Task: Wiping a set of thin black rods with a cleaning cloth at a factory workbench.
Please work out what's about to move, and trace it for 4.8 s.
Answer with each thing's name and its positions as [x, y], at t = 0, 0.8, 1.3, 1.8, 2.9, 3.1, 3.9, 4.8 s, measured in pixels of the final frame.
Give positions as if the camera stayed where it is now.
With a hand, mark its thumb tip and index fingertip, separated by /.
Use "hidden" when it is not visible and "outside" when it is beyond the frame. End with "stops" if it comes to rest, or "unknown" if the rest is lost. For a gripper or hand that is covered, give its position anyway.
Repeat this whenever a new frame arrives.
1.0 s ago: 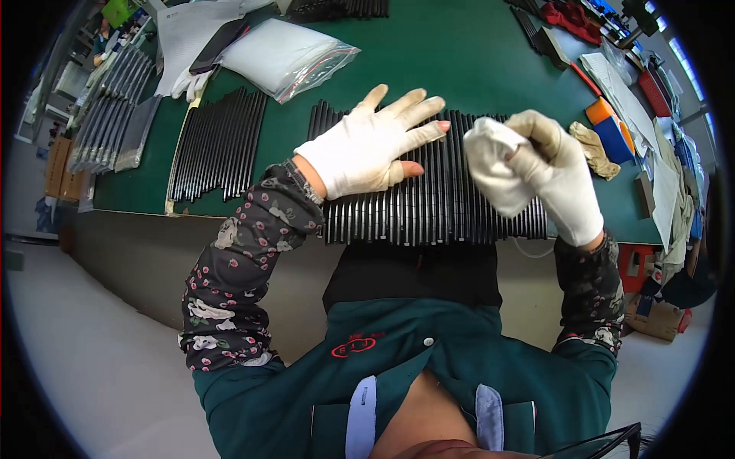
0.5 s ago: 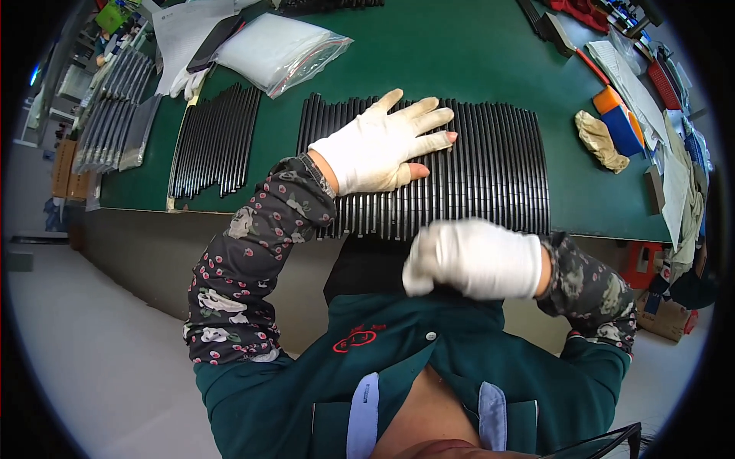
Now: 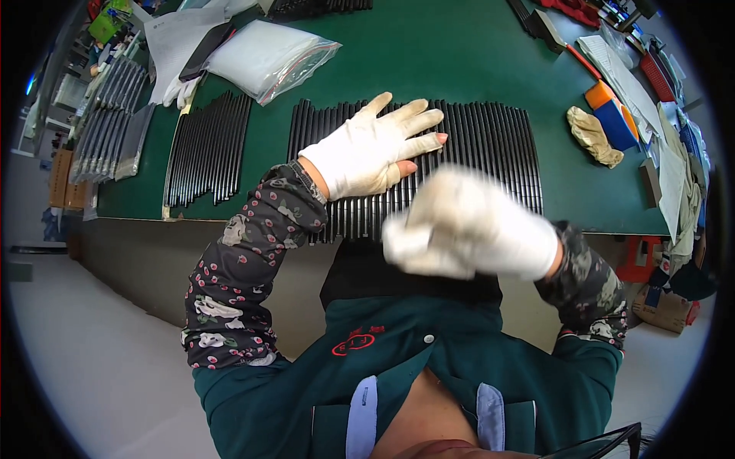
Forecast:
white cleaning cloth: [416, 246] [497, 164] [434, 237] [506, 223] [511, 175] [510, 269] [513, 185] [506, 143]
left hand: [407, 164]/[437, 138] [451, 164]/[481, 132] [445, 162]/[480, 131] [444, 159]/[480, 127] [500, 157]/[527, 134] [498, 157]/[525, 133] [497, 156]/[525, 134] [503, 277]/[534, 244]
right hand: [415, 245]/[418, 235] [502, 158]/[497, 144] [448, 254]/[447, 246] [516, 217]/[510, 201] [513, 192]/[512, 185] [515, 262]/[511, 255] [507, 224]/[515, 205] [504, 163]/[507, 152]

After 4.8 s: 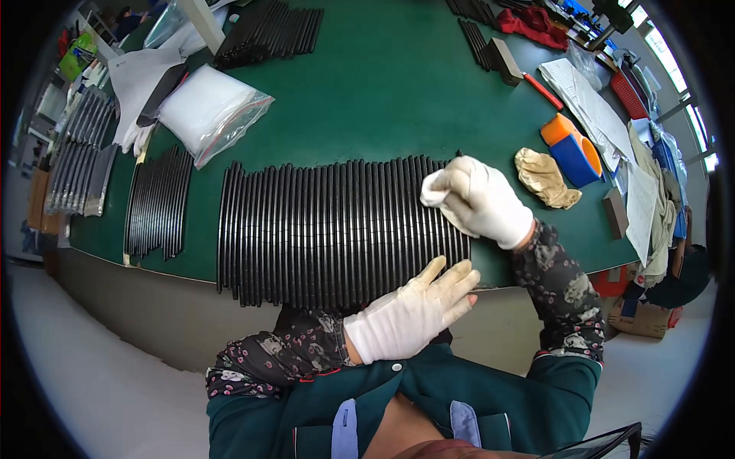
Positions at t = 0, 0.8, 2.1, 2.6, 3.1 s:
white cleaning cloth: [439, 195] [377, 269] [405, 116] [439, 148] [437, 121]
right hand: [438, 215]/[439, 206] [387, 248]/[384, 243] [397, 111]/[402, 106] [439, 148]/[440, 141] [421, 124]/[431, 122]

